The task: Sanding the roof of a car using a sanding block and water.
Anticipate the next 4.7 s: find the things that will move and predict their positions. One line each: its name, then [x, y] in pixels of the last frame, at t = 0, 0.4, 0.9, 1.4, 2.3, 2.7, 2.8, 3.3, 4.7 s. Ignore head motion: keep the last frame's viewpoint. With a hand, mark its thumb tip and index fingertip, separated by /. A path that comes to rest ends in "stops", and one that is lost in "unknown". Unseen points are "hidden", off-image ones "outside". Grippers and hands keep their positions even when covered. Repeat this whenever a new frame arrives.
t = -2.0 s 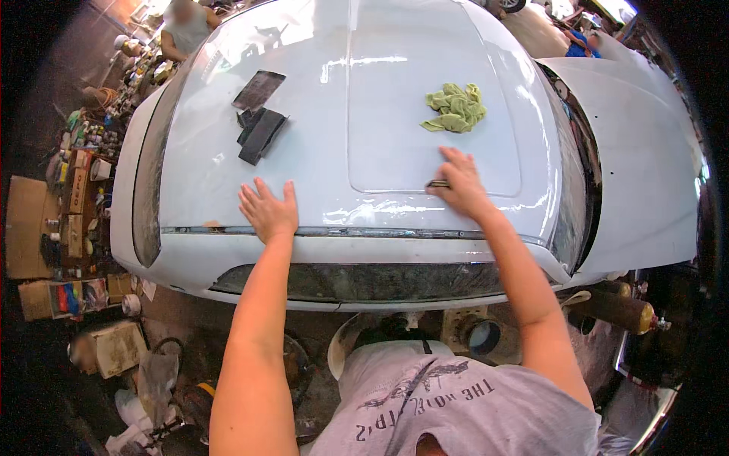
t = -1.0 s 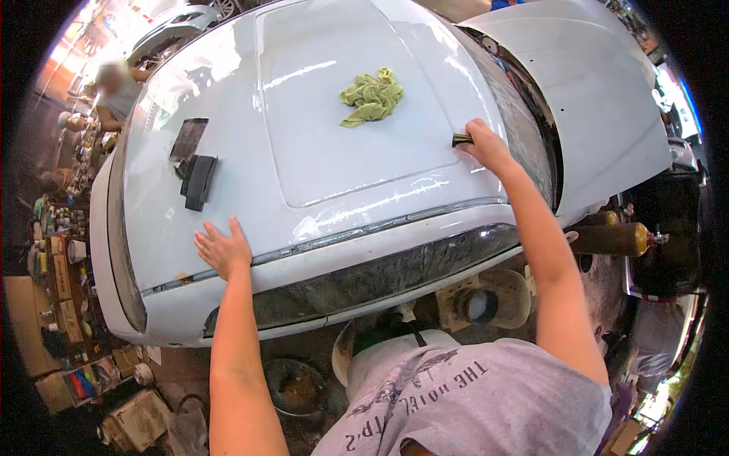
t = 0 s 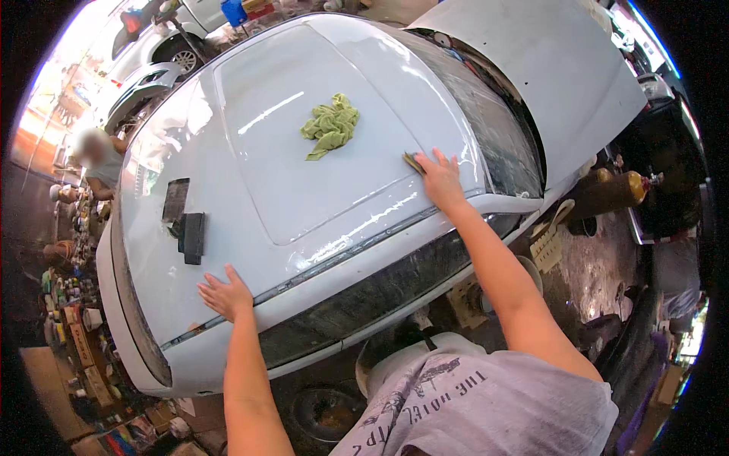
small folded dark sandpaper: [413, 163] [392, 126] [392, 131] [415, 158] [409, 177] [364, 192] [408, 163] [402, 168] [361, 198]
right hand: [428, 173]/[420, 158] [401, 139]/[397, 125] [397, 143]/[398, 125] [418, 169]/[418, 149] [408, 191]/[409, 177] [381, 202]/[373, 187] [405, 182]/[401, 166] [408, 180]/[406, 167] [386, 211]/[382, 194]

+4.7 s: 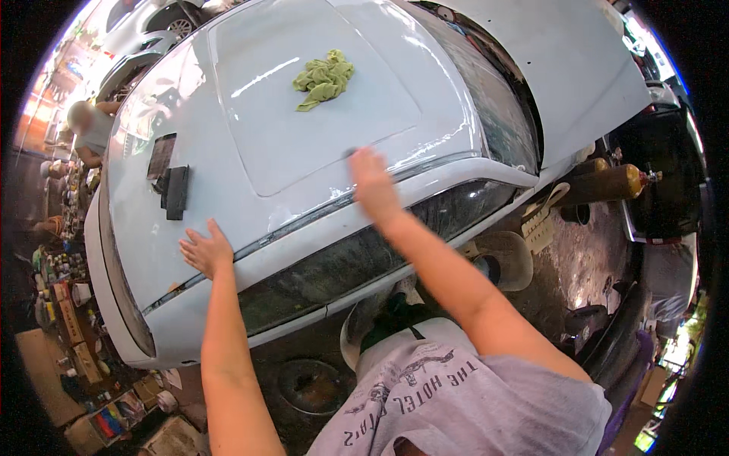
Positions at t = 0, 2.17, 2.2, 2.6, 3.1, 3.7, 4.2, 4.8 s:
small folded dark sandpaper: [351, 154] [299, 186] [299, 186] [311, 195] [301, 183] [337, 192] [307, 194] [273, 223]
left hand: [210, 221]/[185, 231] [269, 202]/[249, 194] [282, 196]/[263, 189] [313, 187]/[296, 178] [312, 178]/[306, 174] [345, 197]/[339, 189] [317, 198]/[310, 191] [276, 226]/[271, 220]
right hand: [377, 167]/[373, 149] [441, 129]/[457, 124] stops

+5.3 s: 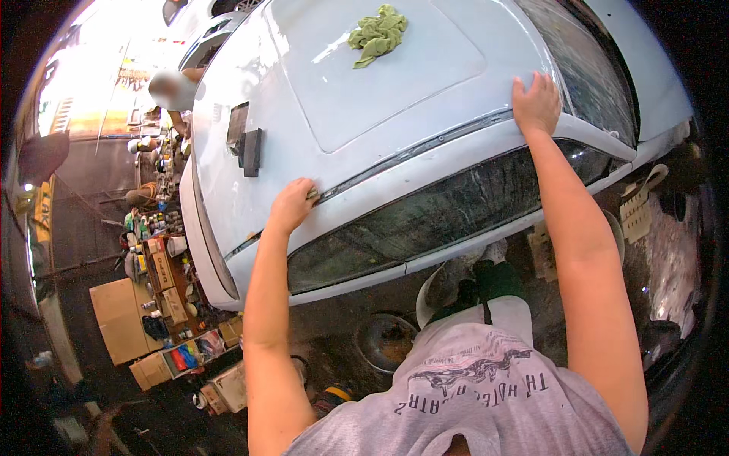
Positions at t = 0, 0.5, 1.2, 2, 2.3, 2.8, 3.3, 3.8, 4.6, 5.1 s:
small folded dark sandpaper: [312, 194] [316, 194] [428, 129] [487, 105] [518, 98] [542, 98] [540, 96] [427, 117] [401, 136] [402, 137]
left hand: [315, 197]/[309, 194] [315, 197]/[313, 191] [437, 134]/[429, 127] [497, 110]/[492, 104] [527, 104]/[522, 97] [544, 101]/[543, 94] [543, 99]/[543, 93] [443, 117]/[432, 117] [401, 140]/[387, 131] [404, 141]/[387, 126]
right hand: [517, 78]/[538, 72] [519, 79]/[539, 73] [524, 77]/[539, 73] [566, 84]/[576, 85] [568, 86]/[577, 86] [570, 87]/[577, 86] [571, 89]/[578, 87] [567, 95]/[574, 90] [467, 101]/[473, 81] [468, 102]/[469, 84]

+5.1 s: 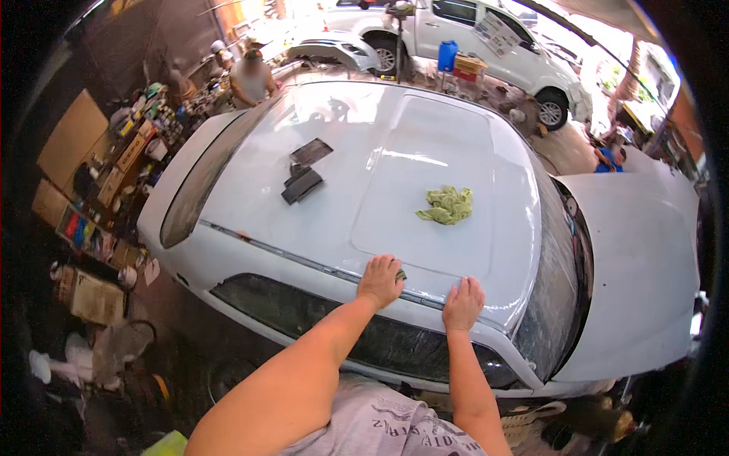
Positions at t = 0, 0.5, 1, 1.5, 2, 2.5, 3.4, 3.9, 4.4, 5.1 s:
small folded dark sandpaper: [400, 276] [403, 276] [396, 276] [398, 275] [399, 276] [400, 276] [399, 276] [399, 276] [400, 272] [356, 384]
left hand: [399, 280]/[398, 263] [400, 281]/[399, 264] [394, 281]/[395, 262] [395, 280]/[395, 263] [398, 280]/[397, 263] [398, 281]/[398, 263] [398, 280]/[398, 262] [397, 280]/[398, 263] [397, 273]/[395, 265] [356, 381]/[355, 382]
right hand: [456, 289]/[466, 280] [457, 292]/[467, 282] [452, 290]/[464, 281] [453, 290]/[463, 281] [454, 290]/[464, 283] [455, 290]/[469, 279] [456, 290]/[474, 279] [456, 289]/[472, 279] [456, 288]/[473, 278] [360, 384]/[358, 383]

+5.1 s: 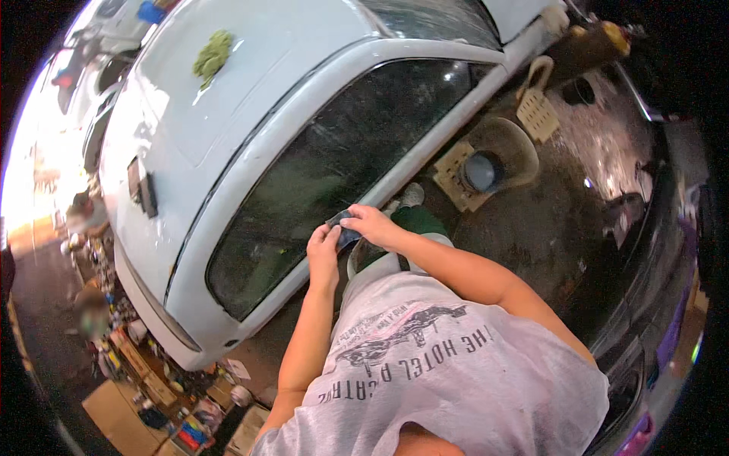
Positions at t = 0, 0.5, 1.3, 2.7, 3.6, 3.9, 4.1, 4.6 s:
small folded dark sandpaper: [342, 226] [369, 219] [349, 221] [333, 6] [347, 18] outside outside outside
crumpled green cloth: [213, 57] [213, 57] [213, 57] [274, 25] [284, 40] stops
left hand: [336, 225]/[338, 226] [353, 212]/[354, 209] [351, 229]/[348, 223] [289, 23]/[277, 23] [305, 56]/[282, 35] [305, 55]/[283, 35] [306, 56]/[284, 35] [311, 58]/[286, 36]
right hand: [343, 222]/[345, 223] [369, 211]/[368, 211] [360, 223]/[358, 218] [343, 12]/outside [352, 19]/[346, 9] outside outside outside

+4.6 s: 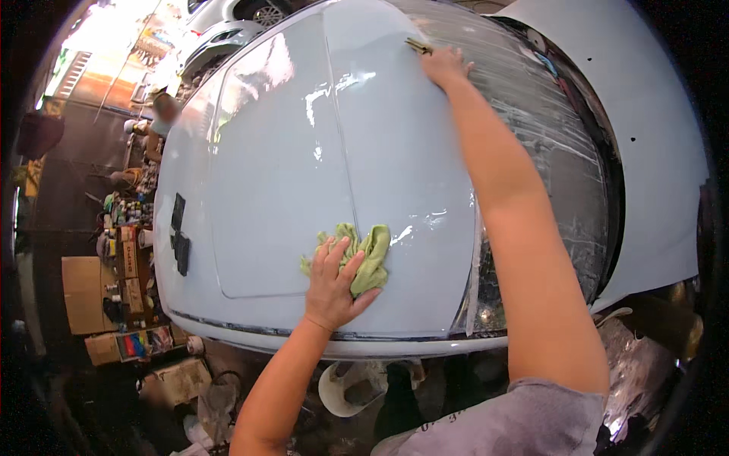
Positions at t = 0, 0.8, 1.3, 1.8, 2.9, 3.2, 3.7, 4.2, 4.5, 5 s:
small folded dark sandpaper: [418, 47] [459, 283] [482, 365] [419, 390] [460, 391] [495, 297] [409, 210] [381, 153] [364, 123] [420, 258]
crumpled green cloth: [353, 256] [354, 260] [277, 258] stops
left hand: [374, 289]/[362, 252] [375, 275]/[359, 243] [355, 301]/[341, 279] [416, 405]/[420, 392] [436, 387]/[435, 371] [296, 310]/[283, 304] [279, 300]/[253, 282] stops
right hand: [421, 56]/[430, 52] [462, 295]/[470, 274] [485, 371]/[484, 367] [426, 394]/[429, 377] [478, 394]/[483, 392] [493, 320]/[495, 279] [407, 221]/[402, 180] [404, 299]/[403, 258] [364, 138]/[368, 105] [414, 254]/[405, 215]

